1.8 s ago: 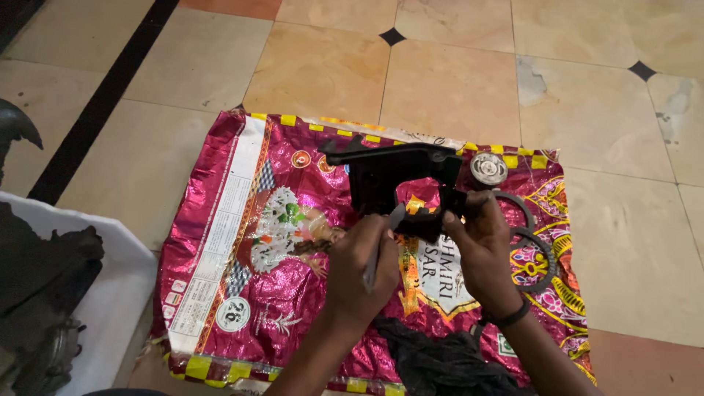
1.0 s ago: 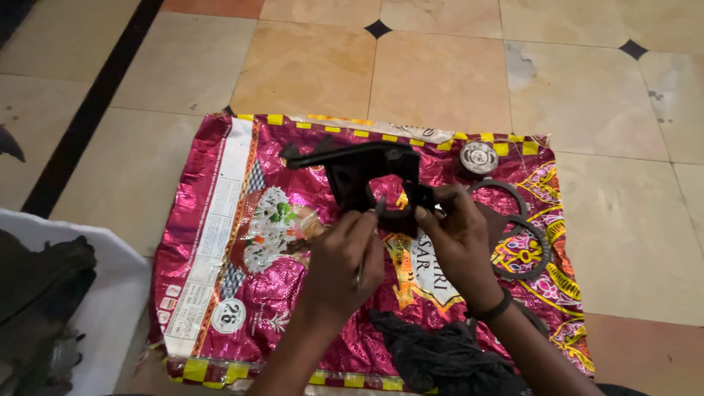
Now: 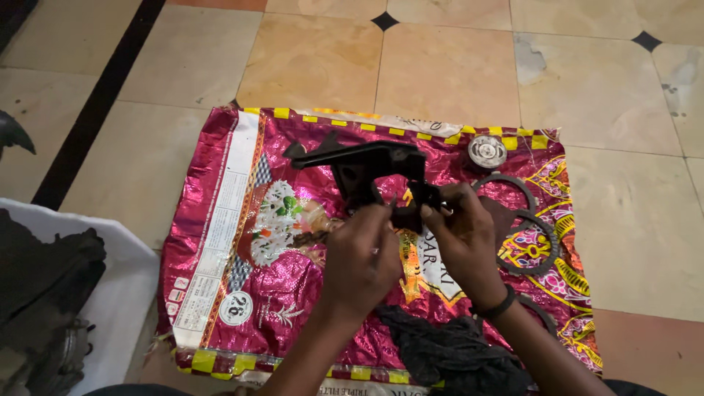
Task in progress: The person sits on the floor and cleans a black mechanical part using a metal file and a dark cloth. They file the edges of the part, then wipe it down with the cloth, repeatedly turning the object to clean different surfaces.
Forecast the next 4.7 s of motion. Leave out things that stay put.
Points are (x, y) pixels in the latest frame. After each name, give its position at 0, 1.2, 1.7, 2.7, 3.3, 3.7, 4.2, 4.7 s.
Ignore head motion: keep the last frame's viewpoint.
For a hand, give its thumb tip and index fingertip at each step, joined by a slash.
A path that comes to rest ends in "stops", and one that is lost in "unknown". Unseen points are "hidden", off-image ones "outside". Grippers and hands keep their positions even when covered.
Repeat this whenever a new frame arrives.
black mechanical part: (374, 172) (368, 168) (452, 164) (451, 180) stops
flat metal file: (388, 215) (336, 209) (355, 218) (386, 244) (358, 232) (403, 250) (366, 229) (338, 236)
dark cloth: (453, 352) (453, 352) (453, 352) (463, 285) (509, 321) (479, 313) (480, 314) (497, 315)
left hand: (386, 227)/(391, 219) (355, 202)/(362, 191) (368, 209)/(373, 203) (398, 246)/(395, 243) (363, 229)/(367, 224) (422, 249)/(423, 241) (372, 226)/(366, 216) (344, 233)/(345, 231)
right hand: (424, 209)/(434, 200) (418, 218)/(425, 210) (491, 181)/(494, 180) (484, 249)/(488, 271) (516, 244)/(506, 239) (473, 247)/(448, 234) (471, 241)/(459, 237) (488, 232)/(476, 245)

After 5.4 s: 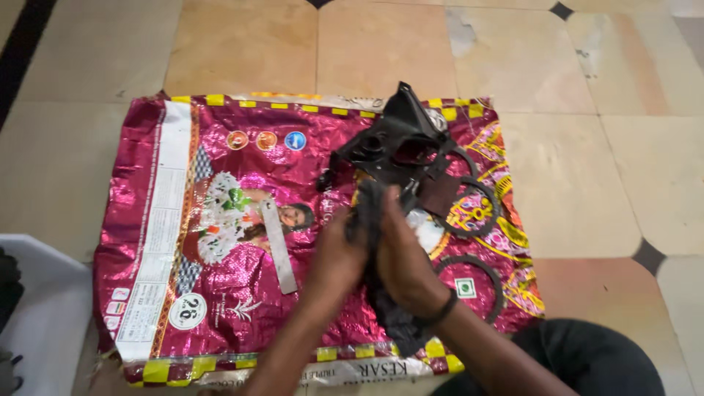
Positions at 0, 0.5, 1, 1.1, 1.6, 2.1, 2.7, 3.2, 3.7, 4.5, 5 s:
black mechanical part: (394, 143) (394, 143) (386, 175) (388, 175) (387, 179) (395, 176) (408, 175) (414, 199) (397, 191) (388, 186) (388, 189)
dark cloth: (376, 253) (357, 262) (354, 258) (368, 279) (373, 279) (382, 296) (374, 272) (384, 307) (379, 310) (369, 289) (364, 284)
left hand: (368, 222)/(363, 207) (314, 208)/(315, 210) (339, 204)/(325, 181) (363, 222)/(355, 190) (369, 279)/(377, 253) (397, 248)/(390, 206) (349, 283)/(366, 249) (358, 309)/(370, 291) (379, 258)/(370, 255) (363, 231)/(350, 220) (351, 238)/(340, 219)
right hand: (396, 188)/(360, 189) (421, 192)/(417, 194) (392, 220)/(390, 226) (399, 217)/(394, 219) (399, 217)/(394, 226) (400, 223)/(394, 223) (404, 204)/(396, 211) (413, 222)/(406, 227) (400, 221)/(393, 226) (398, 220)/(391, 224) (394, 216)/(387, 223)

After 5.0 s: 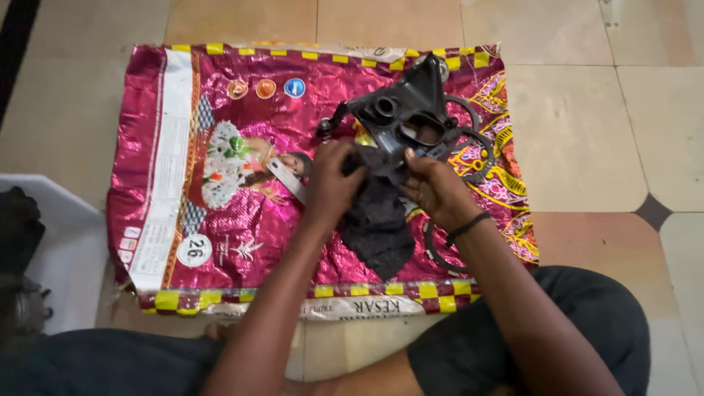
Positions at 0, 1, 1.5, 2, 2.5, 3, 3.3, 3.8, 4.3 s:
black mechanical part: (401, 117) (401, 120) (393, 115) (389, 115) (384, 106) stops
flat metal file: (289, 181) (289, 181) (286, 205) (233, 134) (304, 170) (317, 160) (305, 162) (292, 147) (332, 143)
dark cloth: (376, 215) (372, 243) (367, 217) stops
left hand: (365, 170)/(355, 150) (314, 254)/(322, 242) (272, 199)/(279, 183) (202, 172)/(201, 161) (333, 171)/(333, 172) (339, 169)/(340, 169) (316, 170)/(314, 167) (281, 133)/(278, 135) (335, 141)/(324, 135)
right hand: (408, 152)/(401, 159) (411, 155)/(408, 161) (406, 149)/(404, 157) (402, 145)/(395, 154) (399, 141)/(390, 150) (395, 141)/(384, 152) stops

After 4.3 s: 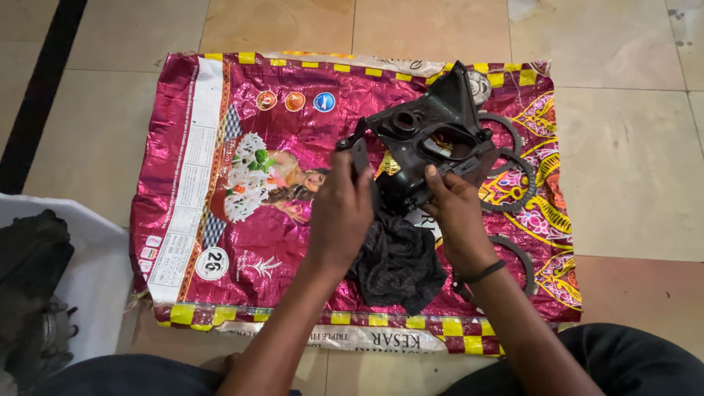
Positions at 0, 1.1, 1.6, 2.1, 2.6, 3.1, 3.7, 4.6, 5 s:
black mechanical part: (421, 134) (423, 134) (422, 136) (422, 134) (422, 134) (421, 134) (436, 131) (430, 135) (428, 140)
flat metal file: (364, 172) (362, 175) (358, 175) (356, 180) (376, 203) (382, 194) (309, 165) stops
dark cloth: (396, 262) (396, 262) (396, 262) (396, 262) (396, 262) (396, 262) (396, 262) (383, 231) (383, 240)
left hand: (367, 171)/(356, 164) (376, 200)/(373, 199) (379, 201)/(375, 205) (377, 199)/(372, 208) (387, 209)/(379, 218) (388, 213)/(384, 214) (327, 192)/(308, 189) (393, 197)/(375, 174) (376, 182)/(375, 185)
right hand: (431, 169)/(418, 180) (429, 170)/(421, 187) (430, 170)/(423, 188) (428, 169)/(423, 189) (430, 170)/(422, 188) (428, 171)/(423, 188) (455, 156)/(441, 164) (458, 155)/(437, 154) (456, 155)/(433, 155)

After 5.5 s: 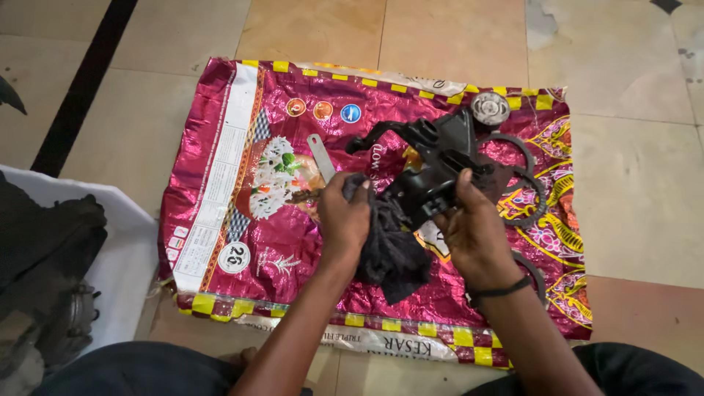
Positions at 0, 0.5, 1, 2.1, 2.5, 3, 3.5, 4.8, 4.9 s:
black mechanical part: (438, 161) (446, 163) (447, 172) (458, 167) (454, 157) (452, 154) (454, 163) stops
dark cloth: (387, 242) (402, 223) (425, 251) (382, 250) (387, 202) (415, 219) (385, 215) (364, 214) (384, 220)
left hand: (367, 184)/(364, 185) (423, 205)/(420, 179) (418, 202)/(421, 198) (360, 213)/(360, 208) (442, 223)/(440, 197) (428, 211)/(411, 209) (376, 166)/(383, 171) (426, 212)/(427, 190) (423, 234)/(428, 205)
right hand: (467, 173)/(446, 170) (493, 165)/(471, 161) (496, 165)/(471, 163) (497, 167)/(477, 160) (493, 170)/(466, 160) (488, 169)/(463, 162) (491, 167)/(467, 158) (476, 173)/(454, 169) (479, 173)/(460, 173)

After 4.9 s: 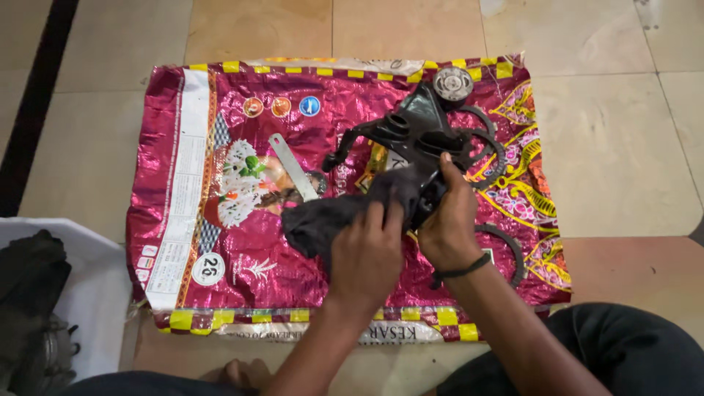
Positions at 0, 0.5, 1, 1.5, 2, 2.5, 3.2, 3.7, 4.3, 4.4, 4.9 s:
black mechanical part: (416, 143) (417, 146) (417, 141) (410, 135) (413, 138) (420, 148) (416, 152) (411, 155) (395, 158) (401, 160) (401, 162)
dark cloth: (347, 218) (358, 235) (353, 225) (345, 216) (347, 221) (347, 231) (364, 241) (353, 247) (340, 241) (343, 242) (338, 251)
left hand: (390, 226)/(393, 195) (389, 234)/(390, 233) (393, 242)/(411, 204) (387, 227)/(397, 183) (385, 221)/(394, 185) (332, 192)/(329, 179) (369, 220)/(368, 213) (395, 202)/(389, 190) (386, 193)/(381, 192) (381, 192)/(374, 192) (386, 213)/(379, 211)
right hand: (444, 154)/(425, 156) (448, 155)/(429, 151) (451, 151)/(433, 151) (437, 154)/(418, 152) (442, 158)/(424, 154) (454, 154)/(440, 156) (453, 148)/(438, 145) (443, 160)/(427, 157) (421, 165)/(408, 167) (427, 166)/(409, 168) (431, 167)/(415, 169)

